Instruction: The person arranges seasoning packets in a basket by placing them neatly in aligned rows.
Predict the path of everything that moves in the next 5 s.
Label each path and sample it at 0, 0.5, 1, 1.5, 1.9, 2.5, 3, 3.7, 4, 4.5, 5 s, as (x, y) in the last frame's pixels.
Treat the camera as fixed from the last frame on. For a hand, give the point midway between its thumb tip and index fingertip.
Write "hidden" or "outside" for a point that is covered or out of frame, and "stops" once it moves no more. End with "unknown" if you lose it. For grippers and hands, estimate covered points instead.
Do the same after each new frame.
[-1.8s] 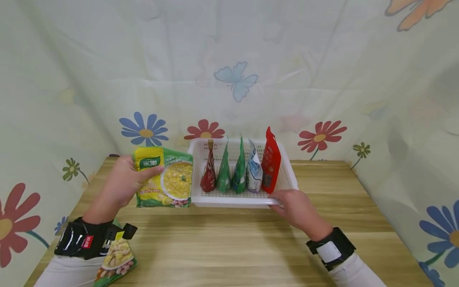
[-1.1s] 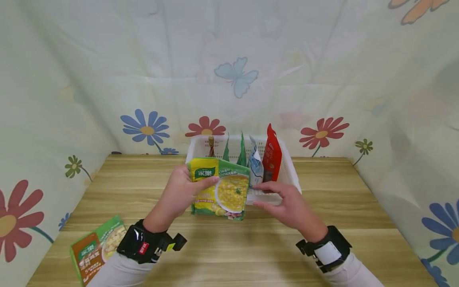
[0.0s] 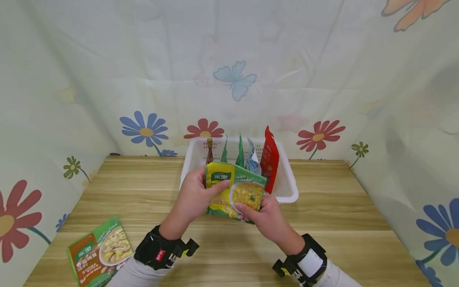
yellow and green corn soup packet: (235, 192) (245, 177) (246, 170) (240, 169) (231, 169) (217, 173) (215, 175) (195, 164) (192, 155) (197, 158) (197, 161)
left hand: (233, 175) (233, 168) (259, 173) (250, 175) (237, 176) (223, 172) (221, 173) (198, 155) (196, 144) (204, 145) (203, 149)
right hand: (239, 199) (247, 187) (247, 193) (241, 201) (230, 200) (259, 201) (268, 201) stops

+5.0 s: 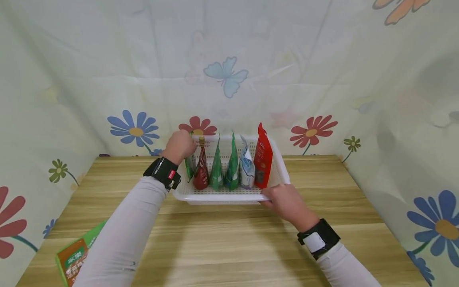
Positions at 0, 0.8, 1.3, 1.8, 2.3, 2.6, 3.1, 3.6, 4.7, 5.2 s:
brown and green mushroom soup packet: (79, 255) (79, 255) (79, 255) (79, 255) (79, 255) (79, 255) (79, 255) (79, 255) (87, 260) (89, 259)
left hand: (196, 148) (202, 157) (199, 164) (199, 166) (189, 165) (171, 175) (140, 201) (109, 219) (93, 246) unknown

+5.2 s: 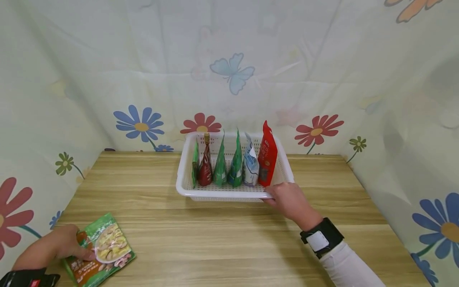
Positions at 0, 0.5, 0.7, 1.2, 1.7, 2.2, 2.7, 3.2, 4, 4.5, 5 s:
brown and green mushroom soup packet: (99, 251) (101, 250) (102, 250) (117, 247) (145, 236) (185, 230) (205, 234) (210, 231) (229, 188) (233, 182) (230, 181)
right hand: (266, 197) (266, 196) (265, 196) (266, 196) (263, 197) (239, 204) (213, 242) (217, 237) (232, 202) unknown

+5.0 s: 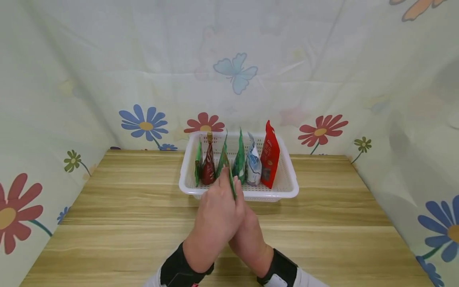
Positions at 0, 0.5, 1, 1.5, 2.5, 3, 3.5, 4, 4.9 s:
brown and green mushroom soup packet: (230, 180) (224, 181) (215, 177) (215, 175) (188, 173) (181, 154) (185, 140) (192, 148) (198, 156)
left hand: (240, 175) (231, 177) (222, 175) (219, 176) (191, 170) (182, 145) (187, 130) (195, 135) (202, 152)
right hand: (233, 197) (227, 198) (228, 203) (256, 193) (267, 196) stops

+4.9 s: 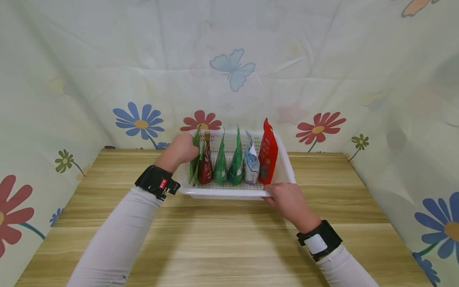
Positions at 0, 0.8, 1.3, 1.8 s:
left hand: (199, 151) (200, 161) (200, 162) unknown

